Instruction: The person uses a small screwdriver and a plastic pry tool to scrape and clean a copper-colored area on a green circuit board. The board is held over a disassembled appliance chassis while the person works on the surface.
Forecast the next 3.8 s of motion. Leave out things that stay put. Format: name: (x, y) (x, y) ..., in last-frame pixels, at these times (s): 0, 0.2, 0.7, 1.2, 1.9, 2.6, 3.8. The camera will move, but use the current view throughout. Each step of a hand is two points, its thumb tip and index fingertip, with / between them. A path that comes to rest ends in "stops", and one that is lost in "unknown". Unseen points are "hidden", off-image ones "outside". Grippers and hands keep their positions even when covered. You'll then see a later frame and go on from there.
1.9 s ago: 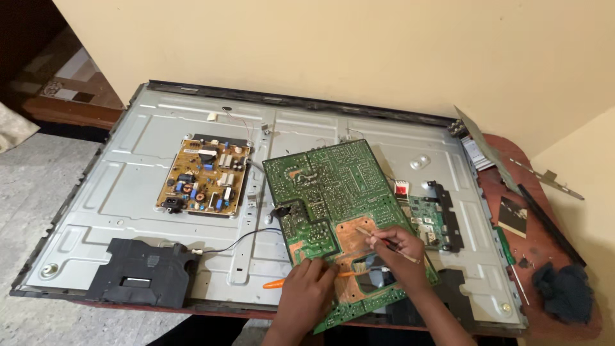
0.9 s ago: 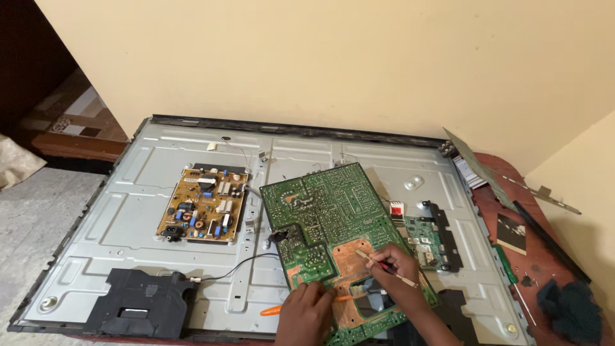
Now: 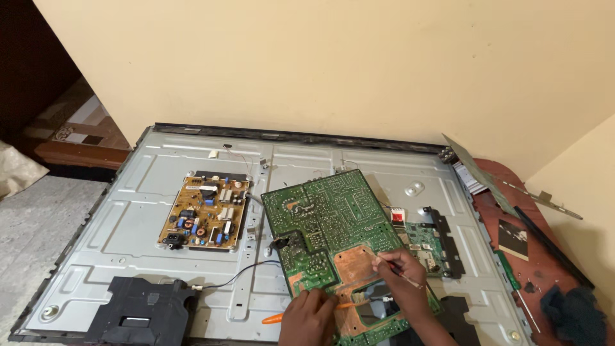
orange toothbrush: (315, 310) (315, 309) (314, 308) (313, 309) (314, 312) (318, 302) (313, 295)
left hand: (329, 312)/(335, 298) (329, 314)/(335, 298) (329, 314)/(336, 297) (328, 313)/(334, 297) (333, 313)/(337, 293) (333, 310)/(339, 292) (318, 297)/(320, 267)

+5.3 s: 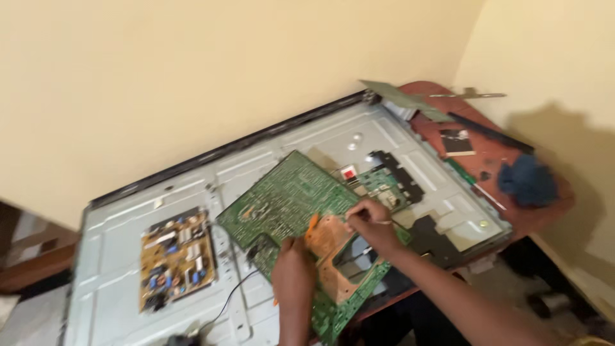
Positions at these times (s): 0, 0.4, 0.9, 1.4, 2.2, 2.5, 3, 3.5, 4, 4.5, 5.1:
orange toothbrush: (297, 258) (308, 262) (330, 274) (312, 257) (349, 276) (320, 254) (347, 255) (304, 246) (229, 226) (230, 325) (307, 249)
small thin screwdriver: (365, 220) (369, 219) (369, 219) (365, 217) (377, 220) (375, 218) (375, 206) (353, 216) (358, 209) (363, 225) (369, 228)
left hand: (305, 247)/(306, 246) (314, 258)/(315, 259) (331, 271)/(331, 264) (316, 256)/(314, 238) (354, 272)/(355, 268) (326, 254)/(322, 241) (351, 262)/(350, 255) (313, 245)/(306, 220) (238, 232)/(237, 229) (244, 328)/(234, 314) (309, 257)/(302, 238)
right hand: (353, 214)/(354, 213) (354, 216)/(355, 215) (355, 214)/(357, 212) (353, 215)/(356, 213) (359, 212)/(360, 214) (361, 210)/(360, 211) (357, 201)/(357, 202) (349, 222)/(347, 219) (349, 219)/(346, 215) (354, 232)/(359, 226) (356, 232)/(360, 227)

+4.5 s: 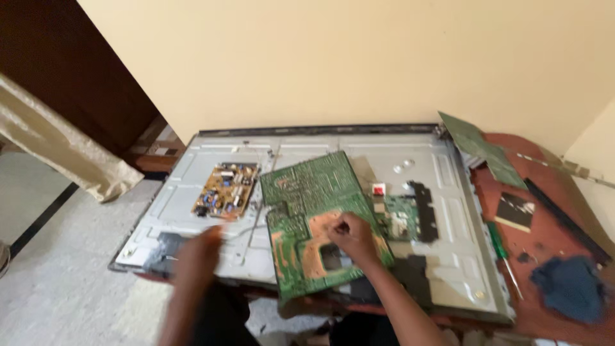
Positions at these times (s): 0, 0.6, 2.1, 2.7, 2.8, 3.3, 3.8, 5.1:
orange toothbrush: (213, 234) (292, 221) (291, 222) (295, 228) (293, 228) (292, 237) stops
small thin screwdriver: (343, 229) (346, 233) (344, 230) (345, 231) (345, 230) (346, 232) (358, 230) (355, 230)
left hand: (220, 240)/(221, 230) (290, 227)/(294, 212) (293, 227)/(294, 212) (294, 237)/(302, 219) (294, 237)/(300, 218) (296, 243)/(298, 230) (292, 251)/(301, 223) (288, 251)/(307, 228)

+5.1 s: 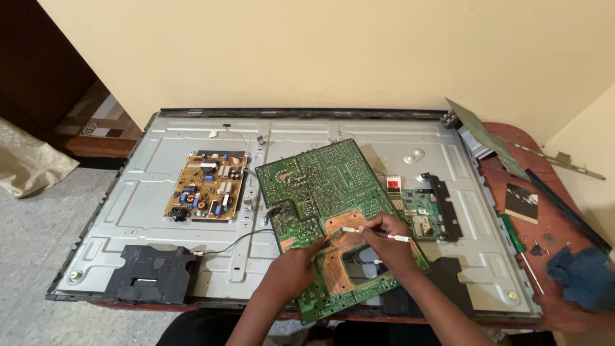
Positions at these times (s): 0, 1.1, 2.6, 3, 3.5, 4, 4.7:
orange toothbrush: (309, 252) (302, 249) (313, 241) (314, 239) (310, 239) (306, 239) (302, 238)
left hand: (305, 268)/(321, 236) (299, 242)/(303, 236) (313, 247)/(311, 225) (315, 248)/(313, 227) (311, 242)/(312, 228) (307, 237)/(311, 230) (302, 236)/(305, 229)
right hand: (362, 229)/(367, 231) (359, 227)/(361, 231) (359, 226)/(361, 233) (359, 226)/(360, 233) (357, 225)/(358, 228) (358, 228)/(356, 225) (357, 230)/(356, 224)

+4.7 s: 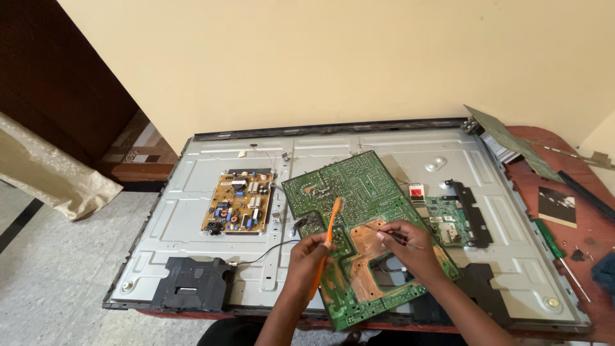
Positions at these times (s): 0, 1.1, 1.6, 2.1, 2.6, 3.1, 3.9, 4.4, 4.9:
orange toothbrush: (327, 246) (333, 259) (333, 258) (332, 254) (350, 265) (366, 265) (327, 251) (322, 240) (312, 246)
small thin screwdriver: (396, 237) (396, 243) (400, 246) (411, 240) (415, 236) (412, 233) (398, 242) (400, 246) (403, 248)
left hand: (327, 244)/(330, 238) (336, 261)/(335, 247) (336, 265)/(337, 247) (336, 270)/(339, 257) (348, 273)/(344, 251) (354, 269)/(354, 257) (327, 260)/(326, 242) (323, 245)/(322, 235) (317, 248)/(311, 237)
right hand: (381, 237)/(379, 231) (384, 242)/(387, 240) (386, 243)/(390, 242) (393, 233)/(394, 233) (401, 225)/(401, 223) (396, 224)/(397, 221) (384, 239)/(386, 238) (385, 240)/(388, 241) (388, 240)/(391, 241)

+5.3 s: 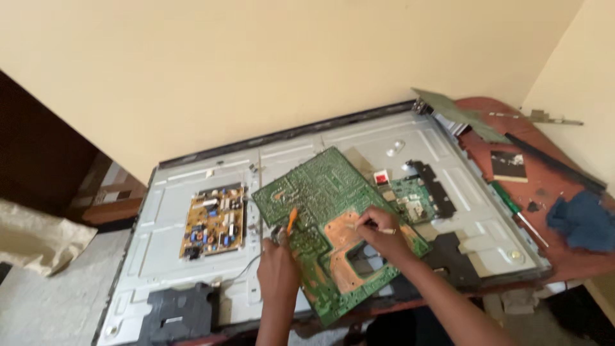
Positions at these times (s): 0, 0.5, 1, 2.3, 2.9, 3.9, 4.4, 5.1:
orange toothbrush: (284, 244) (288, 269) (293, 276) (261, 265) (306, 272) (323, 263) stops
left hand: (290, 255)/(282, 233) (287, 271)/(293, 253) (282, 287)/(292, 262) (264, 275)/(266, 260) (308, 288)/(314, 263) (324, 274)/(316, 243) stops

